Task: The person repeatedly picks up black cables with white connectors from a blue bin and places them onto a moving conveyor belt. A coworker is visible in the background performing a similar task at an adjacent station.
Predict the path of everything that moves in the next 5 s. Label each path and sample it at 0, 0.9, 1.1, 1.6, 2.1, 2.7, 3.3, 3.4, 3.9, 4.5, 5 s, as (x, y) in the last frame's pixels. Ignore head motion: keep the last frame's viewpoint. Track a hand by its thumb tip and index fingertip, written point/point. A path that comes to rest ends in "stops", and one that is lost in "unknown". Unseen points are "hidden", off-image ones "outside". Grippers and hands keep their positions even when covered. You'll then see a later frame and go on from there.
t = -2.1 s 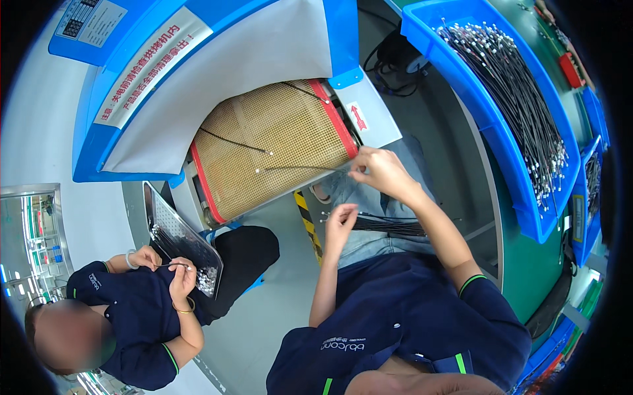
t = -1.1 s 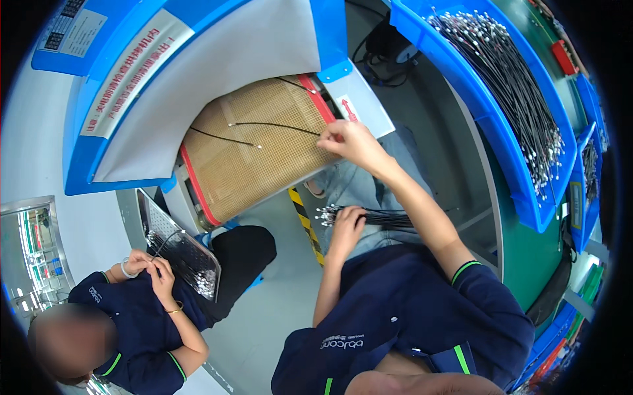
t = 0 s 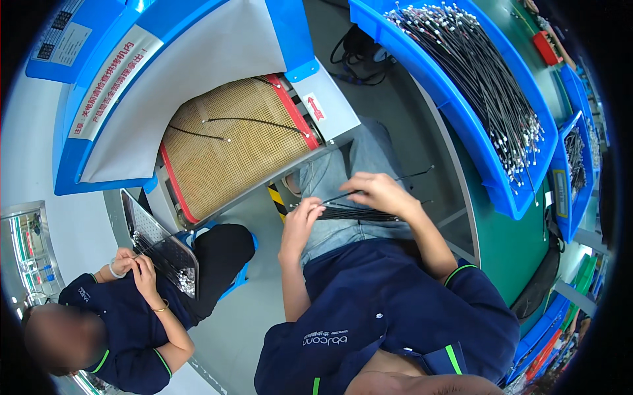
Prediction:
black cable with white connectors: (376, 185) (369, 184) (369, 185) (362, 190) (355, 182) (350, 182) (334, 182) (332, 182) (331, 182) (331, 185) (336, 185)
left hand: (319, 207)/(317, 202) (328, 203)/(326, 198) (327, 204)/(326, 199) (327, 204)/(326, 201) (309, 203)/(307, 200) (328, 192)/(323, 180) (298, 195)/(299, 189) (295, 195)/(296, 189) (290, 196)/(291, 189) (292, 198)/(293, 191) (297, 196)/(299, 189)
right hand: (351, 200)/(346, 191) (340, 203)/(339, 197) (340, 203)/(339, 197) (345, 201)/(344, 194) (361, 187)/(355, 180) (351, 186)/(348, 180) (368, 180)/(370, 175) (370, 178)/(371, 173) (373, 177)/(373, 172) (375, 183)/(377, 179) (385, 180)/(388, 173)

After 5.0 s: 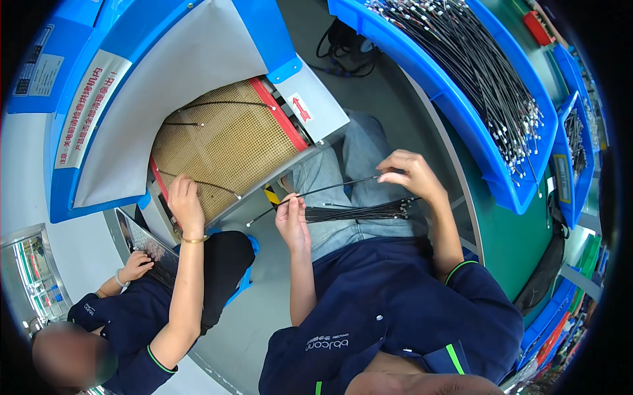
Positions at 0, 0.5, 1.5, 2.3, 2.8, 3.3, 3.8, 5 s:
black cable with white connectors: (328, 187) (322, 194) (222, 149) (234, 129) stops
black cable with white connectors: hidden hidden hidden hidden hidden (362, 208) (357, 197) (364, 175)
left hand: (291, 200)/(292, 193) (304, 194)/(305, 189) (329, 206)/(330, 201) (326, 206)/(329, 202) (302, 207)/(303, 201) (323, 214)/(322, 205) (304, 215)/(301, 205) (316, 201)/(313, 193)
right hand: (380, 178)/(382, 170) (350, 192)/(354, 183) (278, 143)/(279, 141) (286, 152)/(290, 148) (355, 209)/(358, 205) (357, 210)/(360, 207) (360, 199)/(363, 193) (333, 194)/(330, 185)

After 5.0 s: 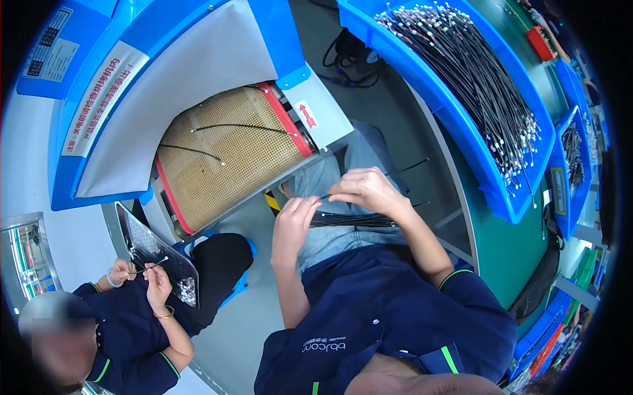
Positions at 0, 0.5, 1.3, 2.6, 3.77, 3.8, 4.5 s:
black cable with white connectors: (366, 183) (364, 185) (366, 184) (348, 184) (321, 189) stops
left hand: (318, 205)/(316, 198) (324, 211)/(322, 205) (319, 205)/(318, 199) (291, 197)/(276, 186) (288, 201)/(289, 194) (288, 201)/(290, 194) (292, 198)/(294, 193)
right hand: (335, 199)/(333, 190) (334, 206)/(333, 199) (332, 204)/(332, 197) (362, 188)/(362, 184) (374, 180)/(373, 173) (374, 180)/(373, 173) (379, 183)/(381, 177)

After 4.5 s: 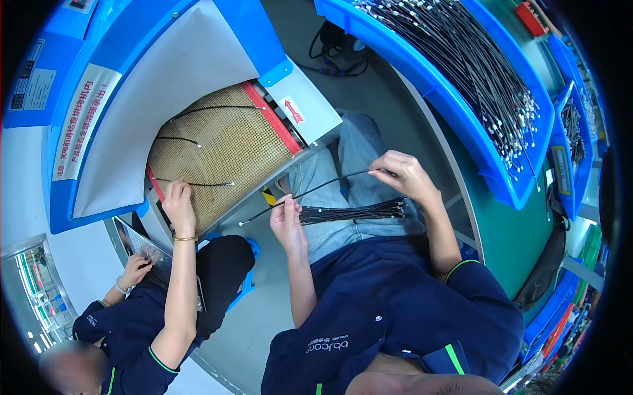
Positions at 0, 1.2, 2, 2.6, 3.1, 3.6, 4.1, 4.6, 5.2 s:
black cable with white connectors: (318, 187) (314, 197) (237, 194) (202, 152) (194, 152) (215, 134) stops
black cable with white connectors: hidden hidden hidden hidden hidden (359, 207) (350, 199) (354, 197) (352, 193)
left hand: (286, 199)/(288, 193) (290, 199)/(291, 194) (313, 199)/(309, 190) (334, 215)/(331, 206) (334, 215)/(331, 207) (315, 211)/(313, 203) (303, 212)/(296, 197) (316, 213)/(312, 206) (316, 212)/(312, 207)
right hand: (373, 175)/(375, 169) (372, 173)/(376, 164) (317, 171)/(322, 164) (264, 139)/(267, 136) (266, 141)/(269, 137) (355, 208)/(356, 203) (358, 202)/(359, 198) (353, 201)/(355, 196) (349, 198)/(349, 193)

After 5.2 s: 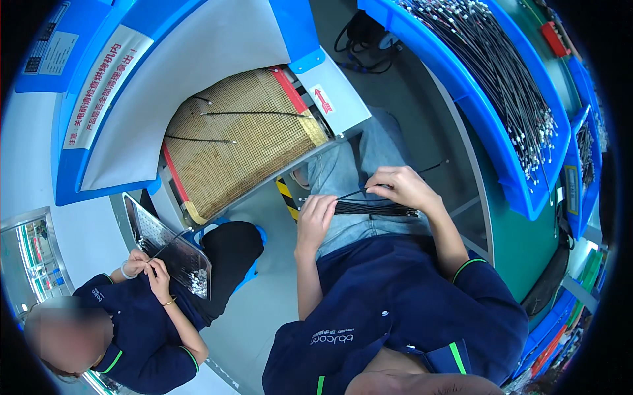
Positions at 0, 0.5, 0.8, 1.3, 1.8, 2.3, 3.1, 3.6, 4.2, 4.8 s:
black cable with white connectors: (374, 188) (372, 188) (370, 190) (369, 187) (352, 180) (350, 183) (348, 189) (339, 188) (338, 196) (339, 197)
left hand: (335, 203)/(333, 198) (333, 205)/(330, 199) (333, 203)/(330, 199) (323, 206)/(321, 202) (283, 214)/(281, 212) (276, 220)/(274, 217) (276, 224)/(274, 222) (273, 225)/(269, 224) unknown
right hand: (371, 192)/(371, 187) (372, 191)/(371, 187) (370, 193)/(369, 188) (374, 190)/(373, 183) (393, 172)/(394, 165) (392, 172)/(393, 167) (400, 176)/(392, 167) (396, 168)/(394, 160) (395, 181)/(393, 175) (393, 186)/(396, 181)

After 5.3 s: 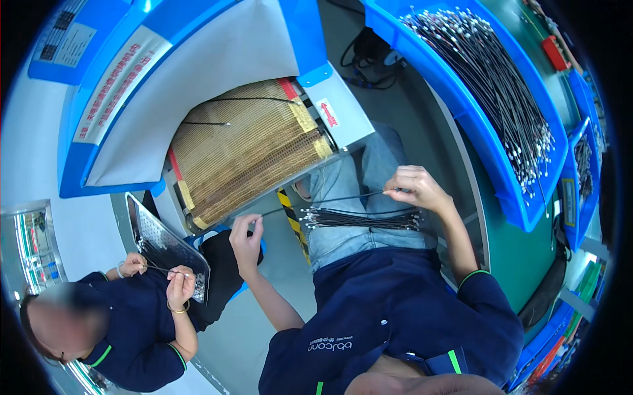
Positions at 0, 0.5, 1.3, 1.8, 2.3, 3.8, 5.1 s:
black cable with white connectors: (324, 200) (254, 143) (257, 128) stops
left hand: (258, 218)/(255, 217) (215, 156)/(212, 154) (249, 189)/(244, 180) (309, 216)/(309, 207) (309, 220)/(309, 212) (339, 222)/(334, 219) (337, 222)/(336, 218)
right hand: (387, 193)/(388, 188) (322, 148)/(324, 143) (362, 199)/(363, 193) (369, 220)/(372, 213) (372, 225)/(375, 218) (357, 219)/(354, 212) (354, 218)/(353, 212)

